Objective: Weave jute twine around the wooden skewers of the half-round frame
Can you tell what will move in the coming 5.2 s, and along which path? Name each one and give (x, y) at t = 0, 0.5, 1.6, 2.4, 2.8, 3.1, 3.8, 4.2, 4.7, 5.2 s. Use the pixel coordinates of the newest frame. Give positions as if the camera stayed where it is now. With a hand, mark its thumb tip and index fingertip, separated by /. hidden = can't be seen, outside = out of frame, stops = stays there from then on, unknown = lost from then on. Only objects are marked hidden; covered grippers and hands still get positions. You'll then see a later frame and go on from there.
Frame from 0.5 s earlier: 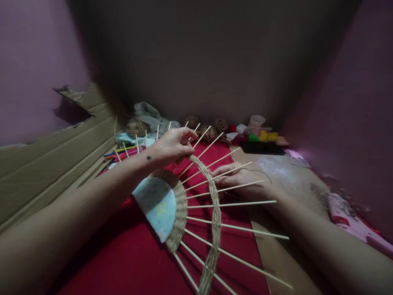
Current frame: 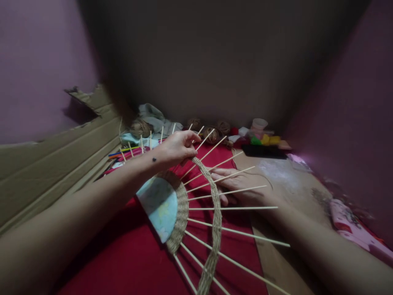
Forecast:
half-round woven skewer frame: (181, 195) (173, 199) (185, 228) (187, 180) (187, 181) (191, 179) (202, 180) stops
jute twine strand: (239, 174) (238, 180) hidden (240, 171) (232, 179) (234, 176) (242, 179) (241, 182) (245, 183) (254, 237)
left hand: (197, 154)/(203, 145) (134, 229)/(161, 196) (172, 260)/(176, 244) (183, 190)/(185, 187) (137, 282)/(142, 235) (134, 276)/(147, 264) (159, 278)/outside (208, 204)/(207, 200) (208, 206)/(206, 209) (215, 206)/(224, 205)
right hand: (208, 177)/(204, 185) (205, 185)/(213, 200) (213, 284)/(221, 280) (238, 176)/(231, 178) (229, 187)/(225, 191) (236, 182)/(232, 185) (245, 182)/(240, 184) (245, 183)/(240, 188) (252, 186)/(245, 187) (266, 239)/(261, 249)

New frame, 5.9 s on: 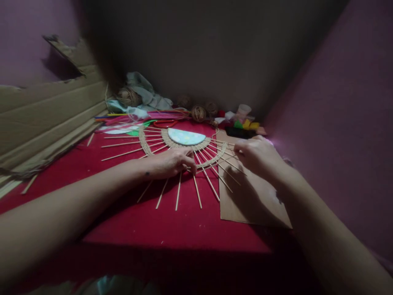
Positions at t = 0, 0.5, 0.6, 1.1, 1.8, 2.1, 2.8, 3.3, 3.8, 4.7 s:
jute twine strand: (235, 153) (230, 128) (232, 125) (237, 159) (218, 193) (219, 203) (220, 201) (220, 201) (225, 157) (224, 156)
left hand: (186, 165)/(194, 175) (186, 165)/(193, 174) (187, 166)/(193, 174) (188, 165)/(193, 174) (188, 166)/(194, 172) (189, 166)/(194, 172) (198, 167)/(202, 169) (209, 167)/(204, 170) (207, 166)/(206, 172) (211, 170)/(207, 174)
right hand: (241, 152)/(239, 159) (231, 112)/(227, 119) (229, 106)/(226, 111) (246, 148)/(232, 148) (225, 194)/(221, 200) (226, 204)/(221, 210) (229, 202)/(224, 208) (229, 201)/(224, 208) (230, 157)/(227, 160) (229, 161)/(225, 164)

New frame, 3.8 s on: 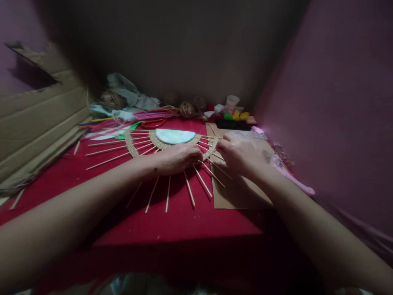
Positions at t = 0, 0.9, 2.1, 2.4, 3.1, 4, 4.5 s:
half-round woven skewer frame: (173, 147) (173, 149) (172, 146) (173, 149) (164, 154) (169, 155) (169, 155)
jute twine strand: (215, 150) (214, 149) (228, 145) (223, 143) (212, 149) (224, 149) (231, 170)
right hand: (219, 149)/(218, 152) (219, 153)/(216, 157) (233, 147)/(232, 149) (225, 142)/(224, 143) (214, 150)/(211, 152) (228, 151)/(223, 151) (241, 169)/(238, 172)

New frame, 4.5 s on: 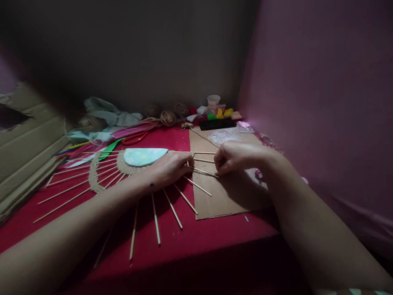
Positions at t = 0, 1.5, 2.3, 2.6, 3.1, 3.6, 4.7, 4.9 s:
jute twine strand: (214, 175) (208, 149) (207, 152) (207, 152) (213, 153) (215, 152) (200, 136) (203, 138)
left hand: (191, 168)/(191, 170) (194, 168)/(188, 170) (188, 164)/(191, 162) (195, 151)/(196, 151) (194, 150)/(194, 152) (193, 148)/(194, 151) (200, 146)/(200, 149) (199, 141)/(196, 145)
right hand: (224, 171)/(221, 175) (212, 144)/(212, 146) (213, 147)/(212, 149) (215, 147)/(213, 149) (224, 148)/(218, 147) (229, 149)/(226, 148) (204, 134)/(201, 132) (209, 133)/(204, 133)

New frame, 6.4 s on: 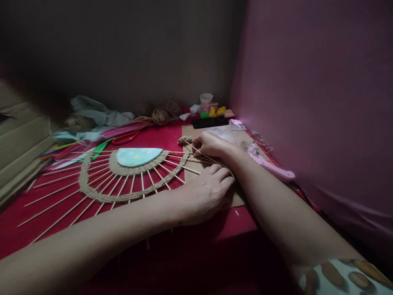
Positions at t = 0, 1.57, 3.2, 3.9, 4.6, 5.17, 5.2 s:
jute twine strand: (212, 160) (201, 169) (208, 148) (168, 144) (168, 159) (161, 161) (161, 161)
left hand: (230, 197)/(234, 186) (210, 144)/(208, 159) (225, 161)/(231, 167) (166, 153)/(169, 157) (160, 174)/(162, 179) (157, 184)/(150, 196) (157, 184)/(151, 196)

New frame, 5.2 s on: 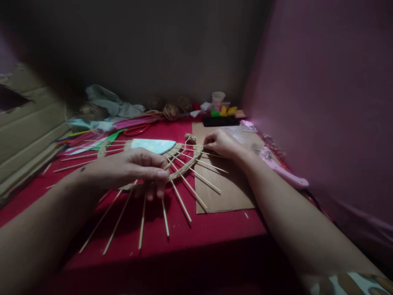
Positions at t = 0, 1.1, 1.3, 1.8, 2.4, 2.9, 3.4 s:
jute twine strand: (175, 156) (181, 157) (185, 164) (187, 154) (195, 142) (201, 115) (193, 122)
left hand: (171, 178)/(163, 189) (171, 173)/(173, 179) (173, 166)/(178, 169) (181, 184)/(184, 189) (178, 189)/(176, 192) (172, 205)/(172, 205) (178, 220)/(178, 220)
right hand: (206, 147)/(204, 151) (199, 168)/(197, 173) (197, 168)/(199, 174) (190, 138)/(188, 135) (211, 111)/(206, 113) (225, 87)/(224, 87) (202, 78)/(203, 75)

